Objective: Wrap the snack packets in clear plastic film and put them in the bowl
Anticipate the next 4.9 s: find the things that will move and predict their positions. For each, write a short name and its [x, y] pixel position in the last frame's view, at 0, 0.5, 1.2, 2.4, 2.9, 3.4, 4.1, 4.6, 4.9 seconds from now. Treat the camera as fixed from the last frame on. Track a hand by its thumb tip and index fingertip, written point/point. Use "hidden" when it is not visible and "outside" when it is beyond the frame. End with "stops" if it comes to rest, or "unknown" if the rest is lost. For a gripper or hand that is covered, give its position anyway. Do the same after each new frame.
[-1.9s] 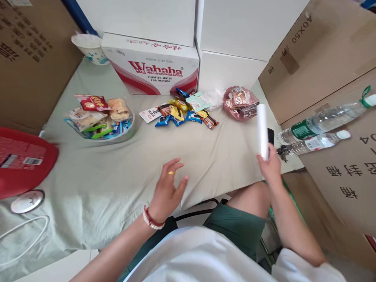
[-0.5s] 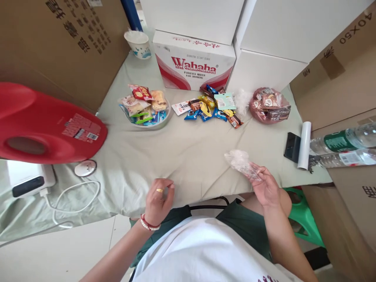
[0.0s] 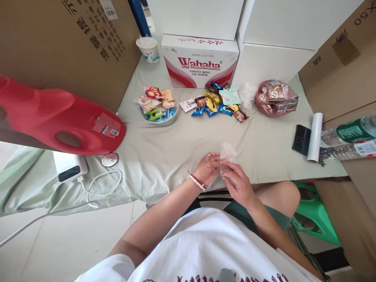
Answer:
clear plastic film sheet: [227, 157] [225, 158] [219, 160] [209, 158] [209, 159] [215, 161] [216, 161] [219, 163] [213, 162]
left hand: [227, 161]/[219, 155] [212, 158]/[207, 159] [218, 168]/[208, 168] [191, 151]/[194, 160] [188, 162]/[185, 143] [200, 145]/[201, 149] [203, 155]/[202, 147] [202, 154]/[198, 141] [193, 159]/[196, 146]
right hand: [223, 180]/[220, 179] [237, 156]/[237, 157] [226, 161]/[233, 153] [221, 151]/[222, 154] [236, 142]/[229, 149] [225, 150]/[227, 152] [230, 147]/[234, 146] [244, 149]/[243, 144] [244, 175]/[239, 170]

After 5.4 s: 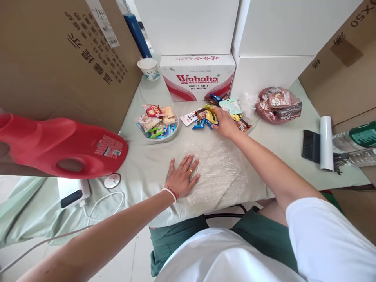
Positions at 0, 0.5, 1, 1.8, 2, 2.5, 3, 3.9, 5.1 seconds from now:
mint green snack packet: [231, 107] [226, 108] [245, 121] [205, 168] [204, 171] [210, 172] stops
long white snack packet: [189, 118] [189, 118] [189, 118] [189, 118] [189, 118] [189, 118] [189, 118] [189, 118] [206, 171]
yellow snack packet with black stripe: [211, 118] [220, 138] stops
right hand: [214, 126]/[214, 108] [225, 117]/[229, 100] [246, 127]/[243, 120] [207, 180]/[204, 169] [209, 176]/[206, 164] [230, 133]/[228, 132] [202, 129]/[202, 117] [210, 108]/[210, 109] [214, 176]/[205, 164]

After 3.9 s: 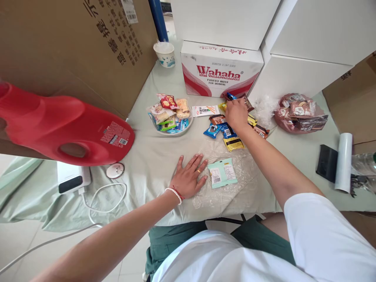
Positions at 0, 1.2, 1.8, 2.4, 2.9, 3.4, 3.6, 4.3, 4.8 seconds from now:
long white snack packet: [205, 110] [214, 174] [230, 169] [212, 172] [220, 175] [223, 175] [221, 174] [233, 130] [243, 137]
left hand: [205, 176]/[208, 161] [204, 176]/[201, 156] [207, 176]/[201, 156] [206, 176]/[201, 157] [194, 178]/[200, 167] [188, 201]/[197, 185] [191, 201]/[199, 193] [196, 189]/[200, 177] [201, 192]/[203, 177]
right hand: [227, 107]/[226, 108] [222, 180]/[214, 166] [237, 176]/[232, 162] [222, 175]/[215, 163] [227, 197]/[227, 176] [233, 199]/[227, 197] [233, 182]/[230, 175] [224, 130]/[227, 122] [183, 104]/[180, 105]

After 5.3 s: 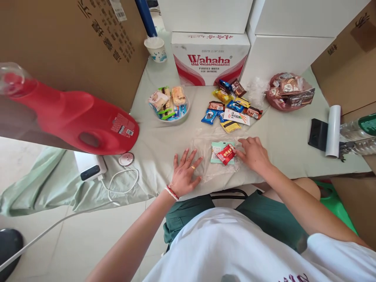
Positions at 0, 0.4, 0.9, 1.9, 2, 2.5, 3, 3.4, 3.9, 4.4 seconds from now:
clear plastic film sheet: [220, 157] [220, 157] [217, 160] [211, 155] [211, 155] [215, 158] [217, 158] [216, 156] [212, 149] [216, 149]
mint green snack packet: [220, 152] [220, 152] [220, 152] [213, 154] [212, 153] [213, 157] [218, 153] stops
red snack packet: [227, 154] [227, 156] [221, 150] [214, 149] [214, 149] [214, 154] [218, 151] stops
left hand: [200, 176]/[202, 159] [201, 164]/[204, 152] [199, 159]/[199, 154] [192, 159]/[197, 150] [191, 155]/[196, 151] [194, 157]/[194, 148] [186, 164]/[197, 153] [196, 167]/[200, 162] [177, 156]/[180, 152] [213, 156]/[219, 148]
right hand: [235, 150]/[236, 143] [232, 159]/[223, 151] [226, 152]/[218, 144] [216, 149]/[213, 142] [212, 154]/[212, 142] [216, 160]/[209, 146] [228, 175]/[222, 159] [230, 152]/[225, 151] [229, 146]/[228, 147] [236, 152]/[236, 151]

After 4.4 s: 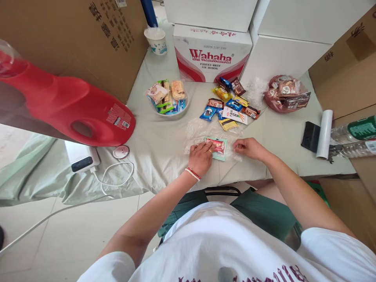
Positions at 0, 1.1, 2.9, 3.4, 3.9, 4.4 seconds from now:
clear plastic film sheet: [214, 146] [211, 148] [216, 139] hidden hidden hidden
mint green snack packet: [216, 149] [213, 148] [214, 138] [261, 112] [304, 87] [304, 87]
left hand: [211, 152]/[216, 145] [175, 139]/[178, 139] [186, 167]/[190, 161] stops
right hand: [233, 150]/[234, 149] [213, 159]/[206, 156] [216, 146]/[208, 141] unknown

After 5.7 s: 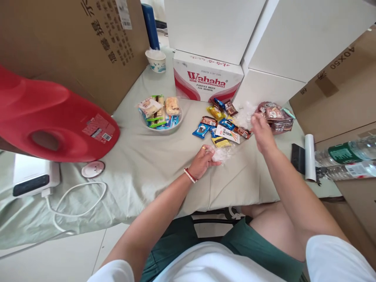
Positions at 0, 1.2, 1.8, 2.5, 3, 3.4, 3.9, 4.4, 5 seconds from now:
clear plastic film sheet: [222, 154] [227, 159] [219, 160] [229, 167] [224, 157] [229, 157] [220, 160] [214, 169] [215, 170]
left hand: [217, 151]/[211, 150] [213, 143]/[210, 146] [198, 136]/[193, 136] [208, 153]/[206, 143] [212, 165]/[209, 163] [217, 151]/[210, 147] [190, 166]/[198, 159] [187, 170]/[186, 171] [190, 182]/[198, 167]
right hand: [249, 118]/[249, 115] [254, 151]/[253, 142] [256, 165]/[252, 165] [249, 195]/[250, 194] [236, 158]/[238, 161] [233, 165]/[235, 169] [239, 165]/[239, 162] [230, 166]/[233, 170] [232, 169]/[232, 164]

